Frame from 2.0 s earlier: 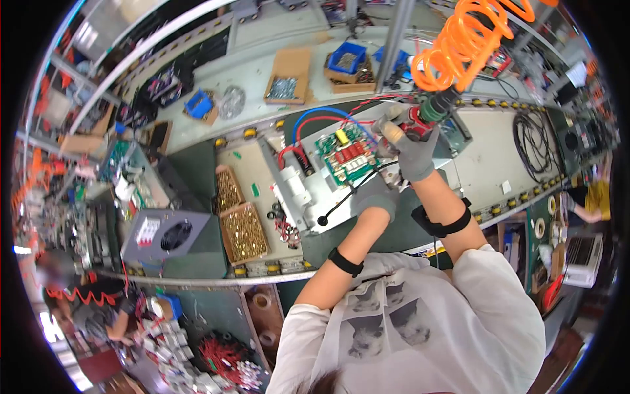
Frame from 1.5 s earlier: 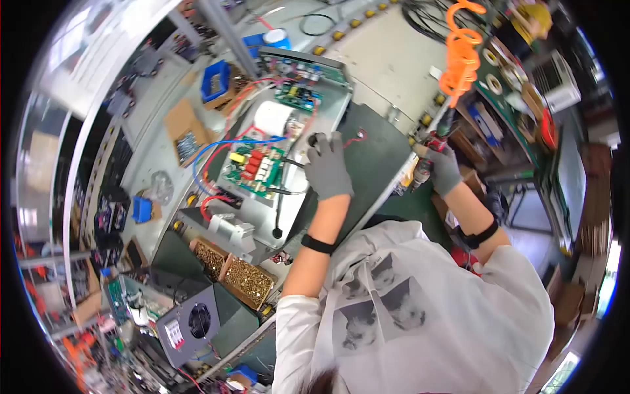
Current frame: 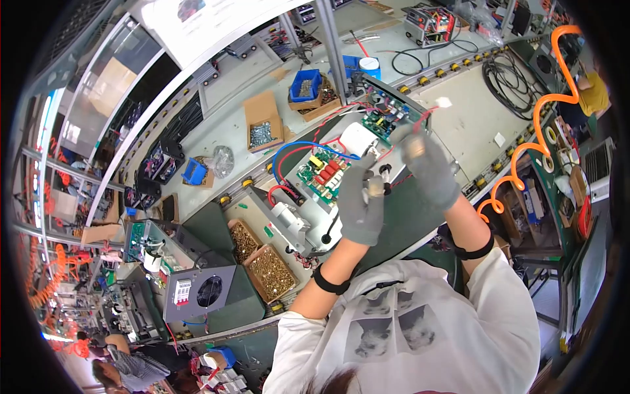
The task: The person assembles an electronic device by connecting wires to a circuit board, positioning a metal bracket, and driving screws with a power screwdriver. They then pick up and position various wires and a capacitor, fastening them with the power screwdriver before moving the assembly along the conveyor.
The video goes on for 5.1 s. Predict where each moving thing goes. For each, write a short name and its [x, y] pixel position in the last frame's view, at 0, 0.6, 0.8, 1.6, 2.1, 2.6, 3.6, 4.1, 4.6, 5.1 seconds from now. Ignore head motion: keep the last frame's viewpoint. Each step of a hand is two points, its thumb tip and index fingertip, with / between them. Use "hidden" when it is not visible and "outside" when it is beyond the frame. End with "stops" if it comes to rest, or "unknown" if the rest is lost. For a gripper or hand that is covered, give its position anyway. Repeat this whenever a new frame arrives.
open metal chassis with circuit boards and wiring: [340, 164] [340, 164] [340, 164] [335, 164] [333, 163] [334, 164] [345, 165] [349, 171] [365, 180] [383, 173]
left hand: [379, 178]/[370, 159] [320, 188]/[314, 180] [317, 191]/[313, 188] [297, 204]/[295, 195] [296, 205]/[294, 196] [297, 207]/[297, 198] [246, 181]/[257, 182] [277, 225]/[291, 234] [388, 274]/[378, 260] [353, 274]/[343, 254]
right hand: [401, 146]/[403, 144] [340, 178]/[327, 164] [334, 191]/[320, 182] [365, 112]/[365, 110] [367, 113]/[365, 111] [371, 112]/[370, 113] [395, 196]/[396, 196] [390, 174]/[387, 170] [424, 204]/[421, 208] [416, 220]/[414, 227]

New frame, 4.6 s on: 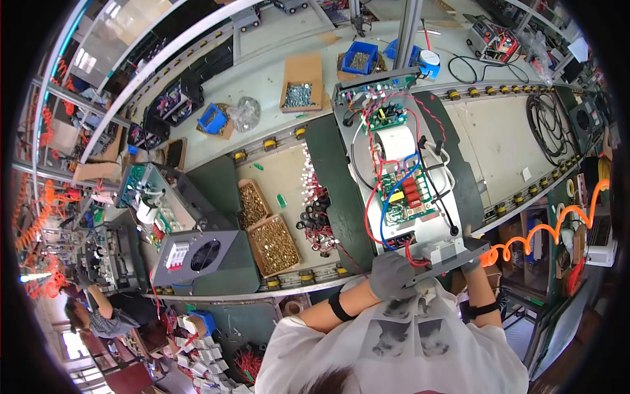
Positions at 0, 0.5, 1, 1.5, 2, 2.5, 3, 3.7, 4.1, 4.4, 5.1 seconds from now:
open metal chassis with circuit boards and wiring: [404, 175] [412, 174] [411, 172] [402, 174] [400, 175] [394, 177] [412, 185] [432, 194] [450, 183] [471, 172] [510, 135]
dark green conveyor pallet: [389, 182] [389, 182] [389, 182] [389, 182] [389, 182] [389, 182] [389, 182] [389, 182] [389, 182] [438, 169] [476, 152]
left hand: [419, 285]/[414, 270] [375, 273]/[368, 250] [330, 267]/[332, 260] [389, 195]/[399, 180] [345, 165]/[347, 165] [344, 150]/[346, 146] [397, 151]/[400, 137] [364, 225]/[369, 218] [374, 241]/[382, 236] [408, 237]/[416, 236] [475, 205]/[473, 197]
right hand: [455, 217]/[449, 220] [441, 231]/[436, 236] [448, 224]/[440, 227] [453, 219]/[443, 218] [455, 220]/[444, 217] [457, 223]/[448, 221] [449, 232]/[447, 232] [433, 274]/[440, 263] [440, 265]/[451, 263] [473, 251]/[480, 249] [483, 249]/[489, 234]

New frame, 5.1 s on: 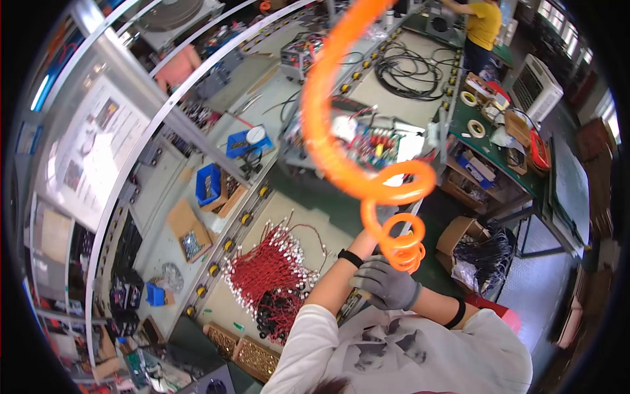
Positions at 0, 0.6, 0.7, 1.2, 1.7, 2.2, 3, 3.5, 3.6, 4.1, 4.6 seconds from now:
open metal chassis with circuit boards and wiring: [354, 140] [374, 112] stops
open metal chassis with fan panel and circuit boards: [187, 379] [187, 379] [187, 379] [187, 379] [187, 379] [177, 379] [174, 387] [164, 383] [161, 384] [169, 377] [222, 316]
dark green conveyor pallet: [345, 177] [370, 134] stops
dark green conveyor pallet: [197, 360] [197, 360] [197, 360] outside outside [206, 392] [202, 381] [202, 378] [205, 381] [233, 368] [254, 329]
left hand: [372, 225]/[371, 215] [297, 349]/[293, 348] [298, 367]/[294, 368] outside outside outside outside outside outside [286, 372]/[282, 372] [302, 370]/[299, 358]
right hand: [367, 289]/[355, 279] [328, 337]/[322, 334] [327, 342]/[322, 340] [283, 371]/[281, 368] [248, 390]/[242, 388] [190, 348]/[192, 354] [194, 364]/[194, 364] [160, 347]/[161, 350] [153, 358]/[156, 361] [175, 377]/[180, 377] [231, 304]/[235, 293]

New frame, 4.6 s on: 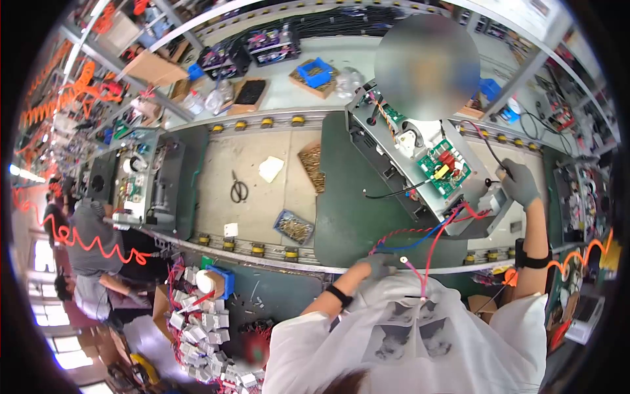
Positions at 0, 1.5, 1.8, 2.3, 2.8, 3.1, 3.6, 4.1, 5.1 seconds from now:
open metal chassis with fan panel and circuit boards: [428, 163] [473, 159] stops
dark green conveyor pallet: [389, 197] [422, 201] stops
left hand: [393, 270]/[394, 257] [495, 190]/[495, 187] [494, 191]/[490, 188] [487, 199]/[484, 191] [488, 197]/[486, 191] [485, 199]/[484, 195] [482, 205]/[482, 194] [478, 187]/[477, 182] [478, 177]/[473, 171]
right hand: [497, 174]/[500, 171] [503, 188]/[506, 187] [500, 188]/[501, 185] [498, 191]/[499, 186] [497, 193]/[498, 189] [497, 198]/[497, 193] [495, 196]/[497, 192] [500, 184]/[499, 180] [488, 174]/[484, 168]

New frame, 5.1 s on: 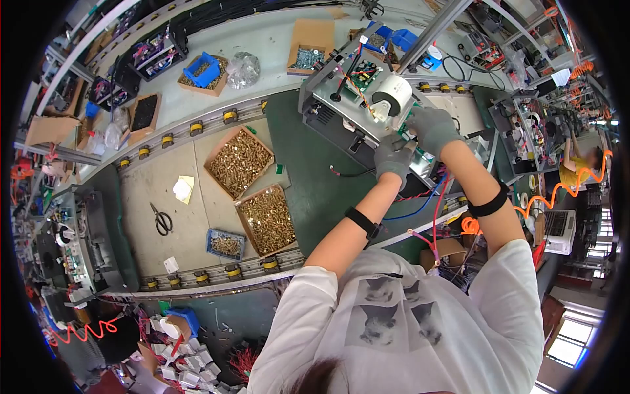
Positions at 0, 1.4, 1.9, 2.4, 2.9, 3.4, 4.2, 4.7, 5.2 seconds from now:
open metal chassis with fan panel and circuit boards: [399, 120] [399, 120] [400, 119] [395, 120] [395, 133] [398, 140] stops
left hand: [410, 142]/[402, 135] [383, 150]/[375, 138] [365, 130]/[357, 122] [335, 118]/[335, 116] [348, 148]/[325, 132] [365, 155]/[355, 149] [372, 169]/[364, 155] [352, 139]/[337, 112] [357, 140]/[341, 116]
right hand: [421, 136]/[414, 131] [410, 144]/[411, 124] [405, 172]/[400, 131] [416, 161]/[403, 138] [442, 189]/[431, 155] [382, 95]/[369, 85] [346, 96]/[345, 95] [350, 93]/[348, 88] [341, 90]/[339, 87]

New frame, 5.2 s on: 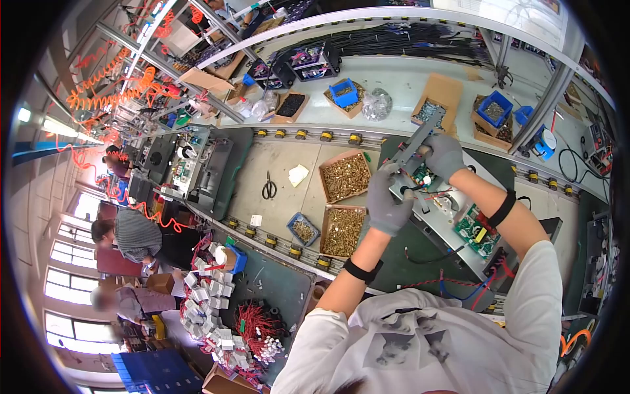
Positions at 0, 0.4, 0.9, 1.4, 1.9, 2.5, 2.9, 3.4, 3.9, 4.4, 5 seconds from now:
left hand: [406, 192]/[397, 167] [414, 203]/[405, 183] [407, 207]/[407, 201] [385, 195]/[390, 191] [406, 193]/[408, 196] [403, 198]/[400, 194] [403, 199]/[400, 192] [406, 196]/[406, 186] [410, 187]/[402, 183] [409, 192]/[407, 179] [411, 190]/[409, 176]
right hand: [424, 150]/[425, 147] [447, 180]/[447, 175] [431, 206]/[425, 201] [418, 199]/[417, 192] [405, 180]/[405, 179] [410, 180]/[408, 179] [407, 176]/[408, 180] [412, 168]/[422, 166] [426, 150]/[429, 147] stops

